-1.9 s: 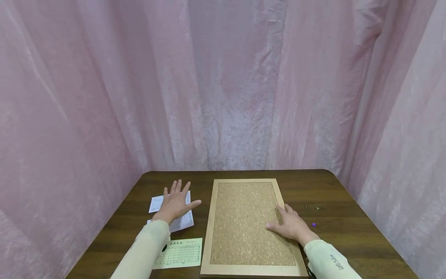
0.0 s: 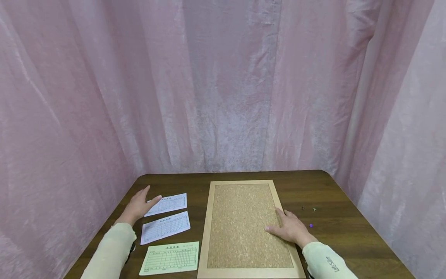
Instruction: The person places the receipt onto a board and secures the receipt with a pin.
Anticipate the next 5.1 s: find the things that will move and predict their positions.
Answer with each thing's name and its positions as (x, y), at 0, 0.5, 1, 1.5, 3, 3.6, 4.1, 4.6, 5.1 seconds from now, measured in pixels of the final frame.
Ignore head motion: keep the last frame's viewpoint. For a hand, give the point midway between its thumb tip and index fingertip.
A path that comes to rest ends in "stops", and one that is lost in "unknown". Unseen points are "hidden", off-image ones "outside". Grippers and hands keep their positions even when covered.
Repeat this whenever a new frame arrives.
left hand: (154, 191) (146, 195) (143, 199) (142, 202) (145, 210) (147, 208) stops

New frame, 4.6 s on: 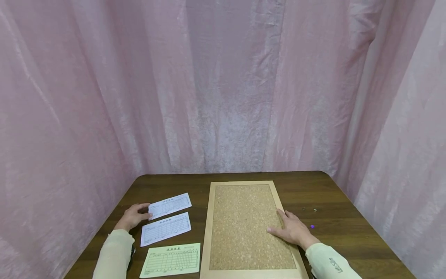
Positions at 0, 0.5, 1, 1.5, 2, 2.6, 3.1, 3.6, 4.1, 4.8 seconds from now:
white printed receipt: (170, 205) (170, 206) (170, 205) (171, 205) (172, 192) (172, 191) (173, 191) (173, 193) (176, 200) (176, 200)
left hand: (149, 209) (148, 211) (149, 212) (149, 212) (149, 210) (158, 203) (165, 203) (164, 204) (157, 205) (155, 206)

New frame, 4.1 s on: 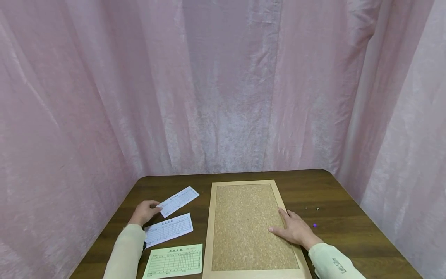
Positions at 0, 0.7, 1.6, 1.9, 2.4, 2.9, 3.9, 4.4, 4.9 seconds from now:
white printed receipt: (178, 201) (178, 201) (177, 201) (176, 200) (176, 200) (177, 196) (183, 182) (192, 178) (208, 180)
left hand: (159, 206) (157, 207) (157, 208) (158, 208) (158, 198) (157, 191) (163, 177) (172, 175) (187, 178)

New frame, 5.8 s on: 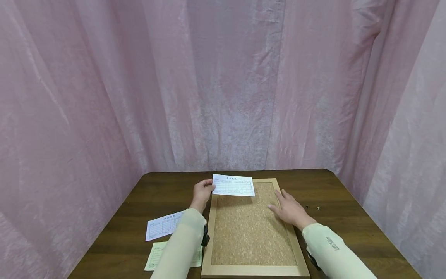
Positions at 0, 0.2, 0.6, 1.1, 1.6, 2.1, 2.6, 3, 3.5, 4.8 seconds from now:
white printed receipt: (233, 185) (238, 188) (243, 190) (245, 194) (245, 196) (245, 197) (245, 198) stops
left hand: (213, 183) (217, 185) (222, 187) (225, 190) (226, 192) (226, 194) (225, 195) (221, 192) (223, 190) (227, 200)
right hand: (269, 197) (267, 195) (265, 194) (263, 195) (261, 200) (259, 203) stops

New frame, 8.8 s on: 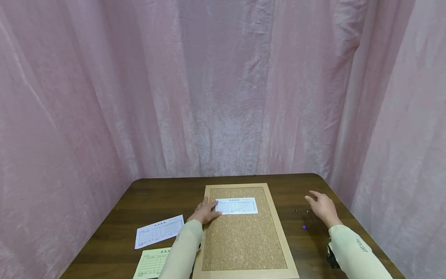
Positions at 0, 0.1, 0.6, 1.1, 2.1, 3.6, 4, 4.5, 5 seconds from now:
right hand: (305, 193) (305, 194) (309, 197) (309, 202) (307, 205) (307, 208) stops

